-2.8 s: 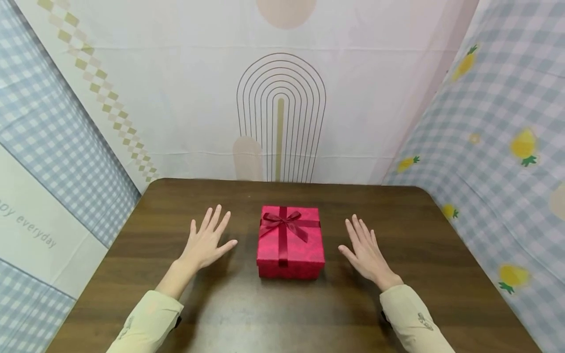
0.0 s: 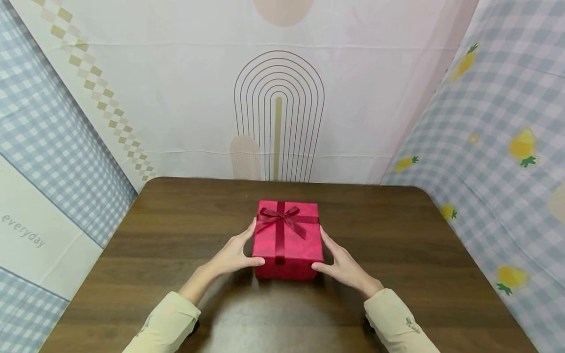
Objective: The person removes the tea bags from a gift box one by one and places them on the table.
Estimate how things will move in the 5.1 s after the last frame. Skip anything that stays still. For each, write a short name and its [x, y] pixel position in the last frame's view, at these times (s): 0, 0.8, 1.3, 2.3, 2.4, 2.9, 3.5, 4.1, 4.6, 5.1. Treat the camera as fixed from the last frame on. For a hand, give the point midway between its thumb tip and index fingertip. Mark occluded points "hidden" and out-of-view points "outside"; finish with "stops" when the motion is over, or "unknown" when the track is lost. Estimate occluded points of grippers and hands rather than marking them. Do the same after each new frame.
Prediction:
red gift box lid with ribbon bow: [288, 231] [269, 223] [243, 224] [197, 231] [192, 233] [186, 238] [196, 248] [198, 253] [200, 258] [201, 259]
right hand: [316, 244] [299, 237] [275, 237] [232, 243] [228, 244] [218, 251] [225, 262] [227, 267] [229, 271] [229, 274]

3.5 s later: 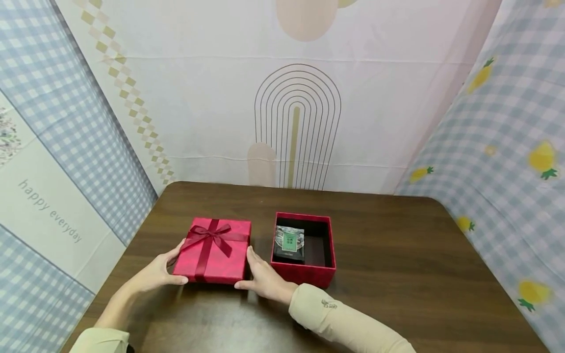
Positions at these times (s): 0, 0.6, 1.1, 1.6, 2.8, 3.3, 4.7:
red gift box lid with ribbon bow: [215, 249] [217, 254] [218, 259] stops
left hand: [191, 258] [193, 262] [195, 267] [196, 268] [256, 242] [277, 245] unknown
right hand: [243, 264] [244, 269] [245, 273] [245, 276] [307, 218] [302, 236] [296, 248]

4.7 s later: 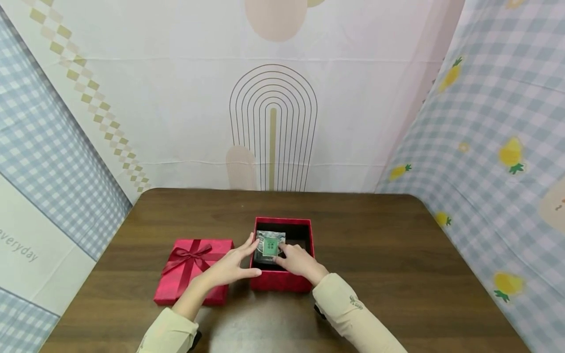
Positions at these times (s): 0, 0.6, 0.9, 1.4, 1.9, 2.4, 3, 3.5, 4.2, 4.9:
green-label tea bag: [270, 247] [268, 242] [267, 242] [267, 239] [277, 228] [295, 220] [319, 219] [335, 224] [334, 240] [334, 242]
right hand: [277, 252] [276, 244] [271, 244] [271, 242] [283, 230] [303, 223] [326, 223] [343, 229] [342, 240] [342, 245]

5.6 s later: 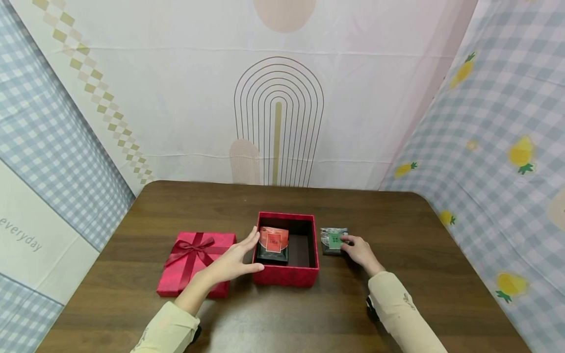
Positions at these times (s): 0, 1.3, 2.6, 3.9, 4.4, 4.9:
right hand: [343, 242] [333, 222] [298, 224] [279, 246] stops

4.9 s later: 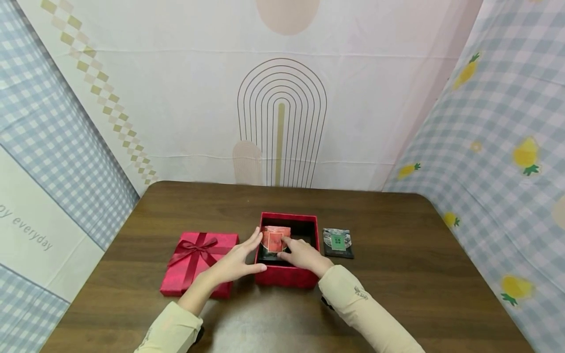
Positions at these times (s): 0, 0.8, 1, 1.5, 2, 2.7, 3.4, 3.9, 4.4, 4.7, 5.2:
red tea bag: [275, 243] [276, 244] [277, 244] [275, 244] [274, 240] [271, 238] [275, 234] [280, 230] [291, 228] [300, 227] [313, 227]
right hand: [281, 246] [281, 245] [281, 247] [282, 244] [279, 239] [273, 240] [281, 236] [290, 231] [301, 231] [310, 230] [325, 229]

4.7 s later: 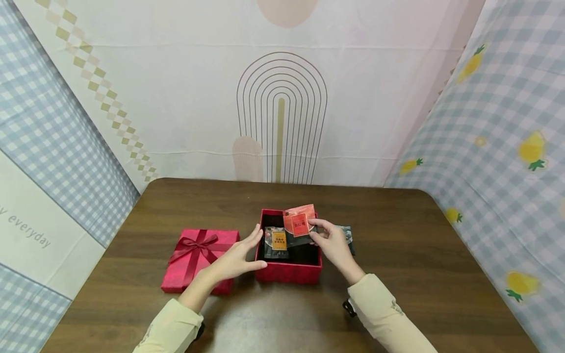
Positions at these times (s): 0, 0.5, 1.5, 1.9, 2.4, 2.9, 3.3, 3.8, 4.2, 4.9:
red tea bag: [300, 225] [314, 224] [342, 226] [352, 226] [360, 229] [365, 232] [371, 233] [374, 235] [375, 237] [375, 239]
right hand: [311, 227] [325, 226] [353, 227] [363, 229] [370, 231] [375, 233] [382, 234] [383, 236] [383, 237] [385, 241]

